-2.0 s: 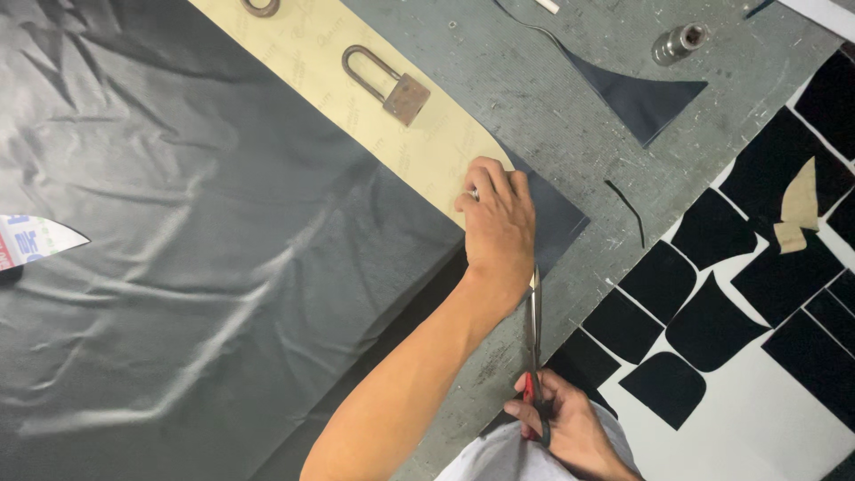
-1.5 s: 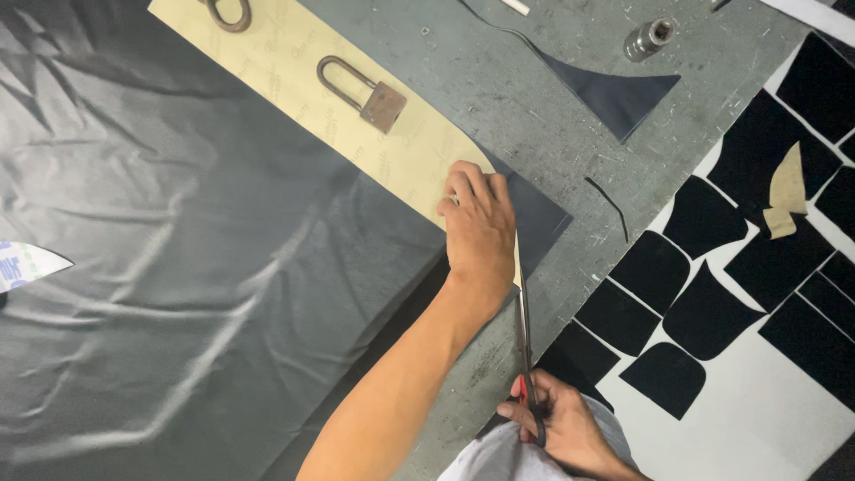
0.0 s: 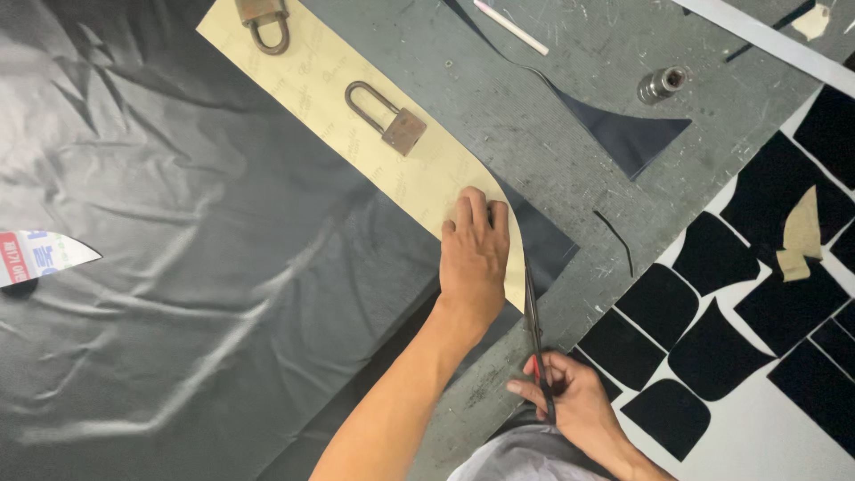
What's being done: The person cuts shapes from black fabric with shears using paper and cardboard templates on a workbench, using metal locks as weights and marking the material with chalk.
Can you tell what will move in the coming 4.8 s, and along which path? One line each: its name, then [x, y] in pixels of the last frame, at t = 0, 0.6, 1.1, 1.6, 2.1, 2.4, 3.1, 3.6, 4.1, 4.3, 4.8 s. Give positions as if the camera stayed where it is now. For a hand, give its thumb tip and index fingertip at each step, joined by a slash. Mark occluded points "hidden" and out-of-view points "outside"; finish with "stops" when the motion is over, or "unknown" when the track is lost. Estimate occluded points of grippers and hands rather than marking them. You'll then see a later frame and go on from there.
red and black handled shears: [536, 334] [535, 304] [537, 284] [542, 267] [542, 253] [545, 246] [537, 221] [537, 210] [532, 206] stops
left hand: [483, 266]/[485, 206] [495, 274]/[480, 197] [493, 276]/[476, 198] [494, 271]/[473, 188] [496, 278]/[473, 186] [496, 277]/[472, 183] [491, 273]/[470, 176] [491, 267]/[469, 173] [500, 265]/[465, 169] [501, 245]/[460, 164] [500, 223]/[460, 161]
right hand: [512, 387]/[526, 380] [515, 356]/[527, 347] [523, 338]/[536, 327] [534, 321]/[546, 307] [538, 307]/[550, 293] [540, 301]/[554, 288] [538, 274]/[548, 256] [539, 262]/[551, 245] [539, 262]/[548, 244] [538, 262]/[547, 245] [532, 259]/[543, 243]

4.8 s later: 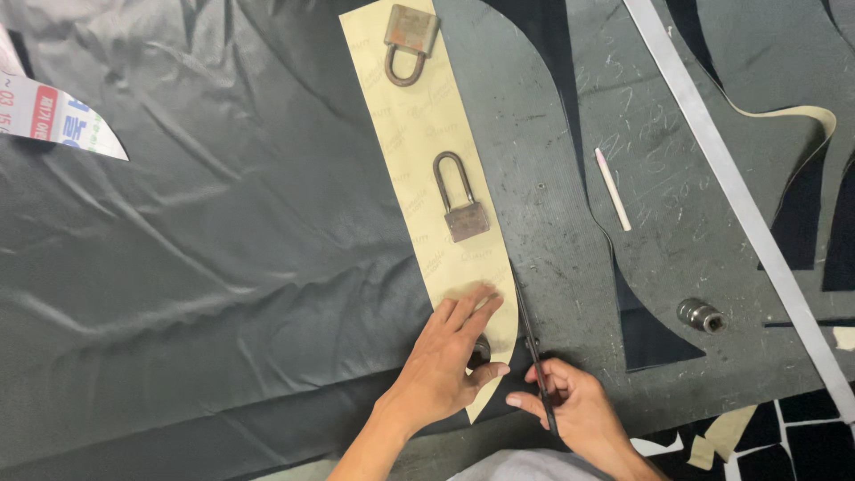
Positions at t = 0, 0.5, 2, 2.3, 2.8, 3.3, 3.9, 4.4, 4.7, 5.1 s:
red and black handled shears: [533, 347] [548, 317] outside outside outside outside outside outside outside outside
left hand: [504, 376]/[500, 299] [504, 344]/[496, 279] outside outside outside outside outside outside outside outside
right hand: [512, 400]/[528, 387] [524, 364]/[537, 352] outside outside outside outside outside outside outside outside

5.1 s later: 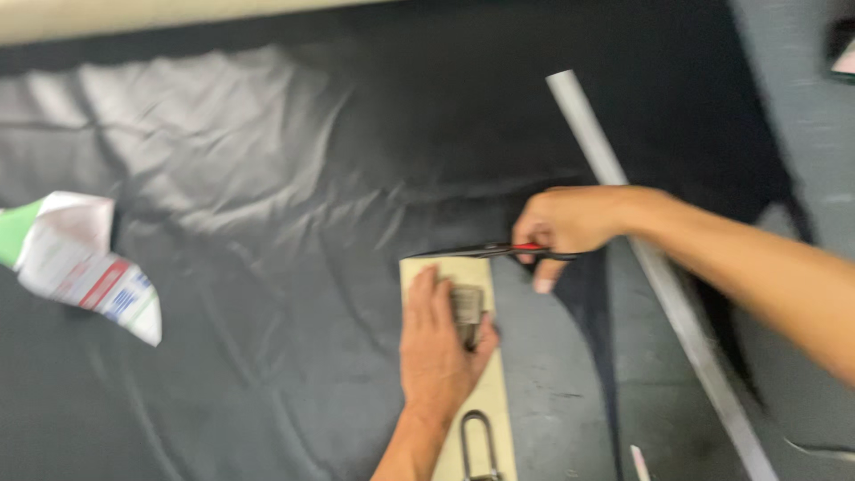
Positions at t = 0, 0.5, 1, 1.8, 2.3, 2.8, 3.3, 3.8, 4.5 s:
red and black handled shears: [497, 250] [627, 432] outside outside outside outside outside outside outside
left hand: [486, 319]/[444, 282] [474, 363]/[432, 290] [516, 357]/[464, 310] outside outside outside outside outside outside
right hand: [543, 295]/[537, 265] outside unknown

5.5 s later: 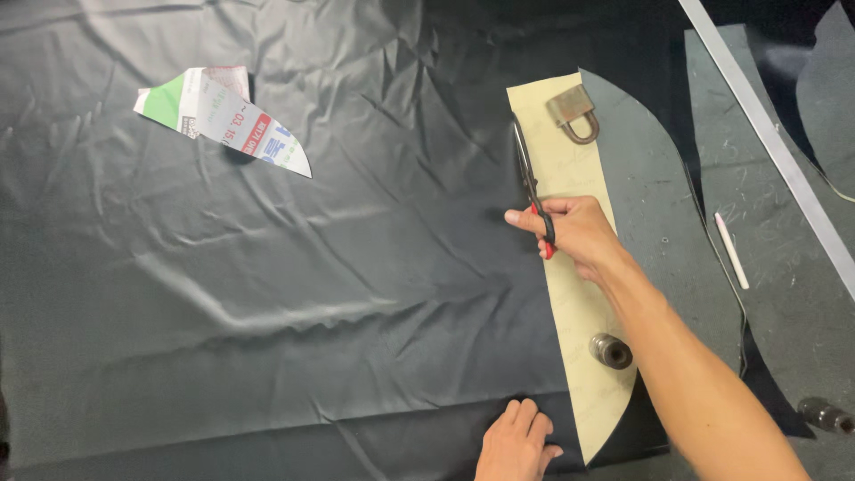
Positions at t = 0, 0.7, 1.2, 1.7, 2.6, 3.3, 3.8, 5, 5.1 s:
red and black handled shears: [530, 187] [522, 164] [583, 357] [671, 294] [721, 278] [768, 274] stops
cream-backed curved template piece: [574, 274] [574, 274] [574, 274] [574, 274] [574, 274] [587, 236] outside [577, 243] [574, 243]
cut black fabric piece with cream backing: hidden hidden hidden hidden hidden [606, 245] outside [611, 286] [609, 286]
long-shackle rusty padlock: [597, 259] [597, 259] [597, 259] [649, 208] [760, 186] stops
brass padlock with short shackle: [573, 112] [573, 112] [573, 112] [573, 112] [573, 112] [651, 91] [680, 110] stops
metal socket weight: [611, 351] [611, 351] [611, 351] [688, 286] [837, 260] stops
white chalk pencil: [731, 250] [731, 250] [731, 250] [731, 250] [731, 250] [731, 250] [731, 250] [755, 413] [764, 412]
left hand: [556, 457]/[546, 432] [551, 457]/[540, 432] [574, 447]/[565, 413] [603, 454]/[584, 404] [621, 420]/[605, 395] [607, 388]/[592, 370] [652, 464]/[645, 425] [634, 362]/[623, 360] [633, 361]/[623, 358]
right hand: [510, 216]/[525, 227] [496, 195]/[513, 205] [566, 400]/[574, 392] [645, 327]/[653, 319] [717, 335]/[731, 303] [625, 128]/[617, 101] outside [754, 438]/[749, 408] [768, 438]/[763, 407]

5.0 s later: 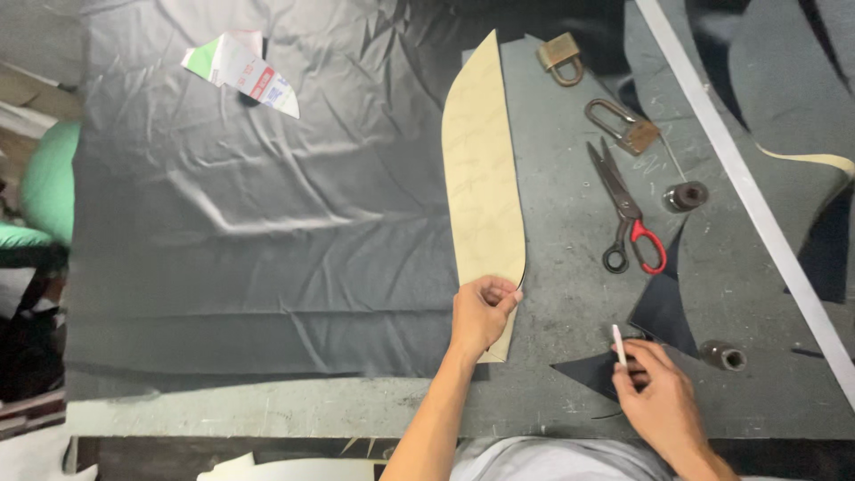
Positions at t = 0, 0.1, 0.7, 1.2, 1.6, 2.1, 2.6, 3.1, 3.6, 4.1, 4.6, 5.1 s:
cream-backed curved template piece: [482, 187] [479, 186] [474, 182] [424, 179] [408, 207] [408, 207] [408, 207] [408, 207] [408, 207] [408, 207] [390, 220] [340, 221]
cut black fabric piece with cream backing: [492, 214] [490, 213] [474, 210] stops
white chalk pencil: [620, 349] [627, 348] [582, 329] [566, 344] [519, 347] [514, 355] [535, 354] [533, 320] [519, 314] [529, 303] [557, 246] [621, 298]
left hand: [518, 294]/[511, 293] [517, 292]/[511, 291] [497, 283]/[492, 277] [411, 294]/[392, 274] [493, 348]/[481, 289] [492, 352]/[482, 288] [492, 351]/[482, 285] [493, 356]/[483, 283] [494, 358]/[479, 279] [496, 359]/[480, 279] [422, 308]/[393, 274] [350, 296]/[323, 266]
right hand: [612, 367]/[614, 343] [624, 367]/[626, 342] [581, 345]/[580, 306] [541, 338]/[539, 339] [509, 348]/[504, 338] [509, 342]/[498, 330] [524, 342]/[518, 334] [524, 312]/[524, 303] [511, 299]/[509, 293] [526, 298]/[532, 294] [575, 266]/[592, 254] [531, 320]/[562, 292]

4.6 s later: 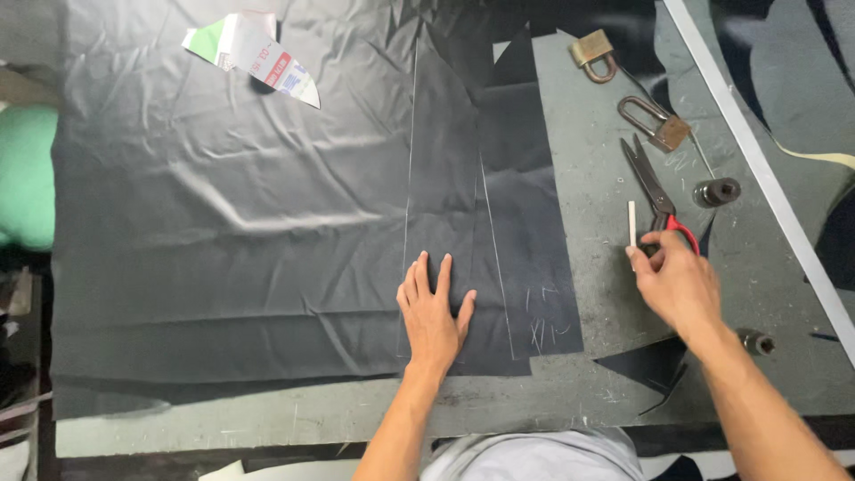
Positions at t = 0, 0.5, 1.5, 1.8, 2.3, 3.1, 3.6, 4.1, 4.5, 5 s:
cream-backed curved template piece: [444, 200] [388, 199] [412, 215] [535, 444] outside hidden hidden hidden hidden hidden
cut black fabric piece with cream backing: [524, 200] [524, 200] [426, 249] [537, 464] outside hidden hidden hidden hidden hidden
white chalk pencil: [632, 231] [709, 284] stops
printed paper template: [254, 53] [254, 53] [254, 53] [254, 53] [377, 181] [569, 379] [520, 262] [556, 300] [496, 210] [544, 213]
left hand: [472, 292]/[445, 256] [395, 277]/[370, 244] [443, 291]/[456, 267] [448, 258]/[460, 233] unknown
right hand: [628, 257]/[643, 247] [579, 310]/[613, 283] [441, 342]/[463, 300] outside outside [492, 407]/[513, 371] [556, 323]/[568, 301] [587, 276]/[600, 253] [540, 319]/[549, 298] [574, 317]/[584, 314]

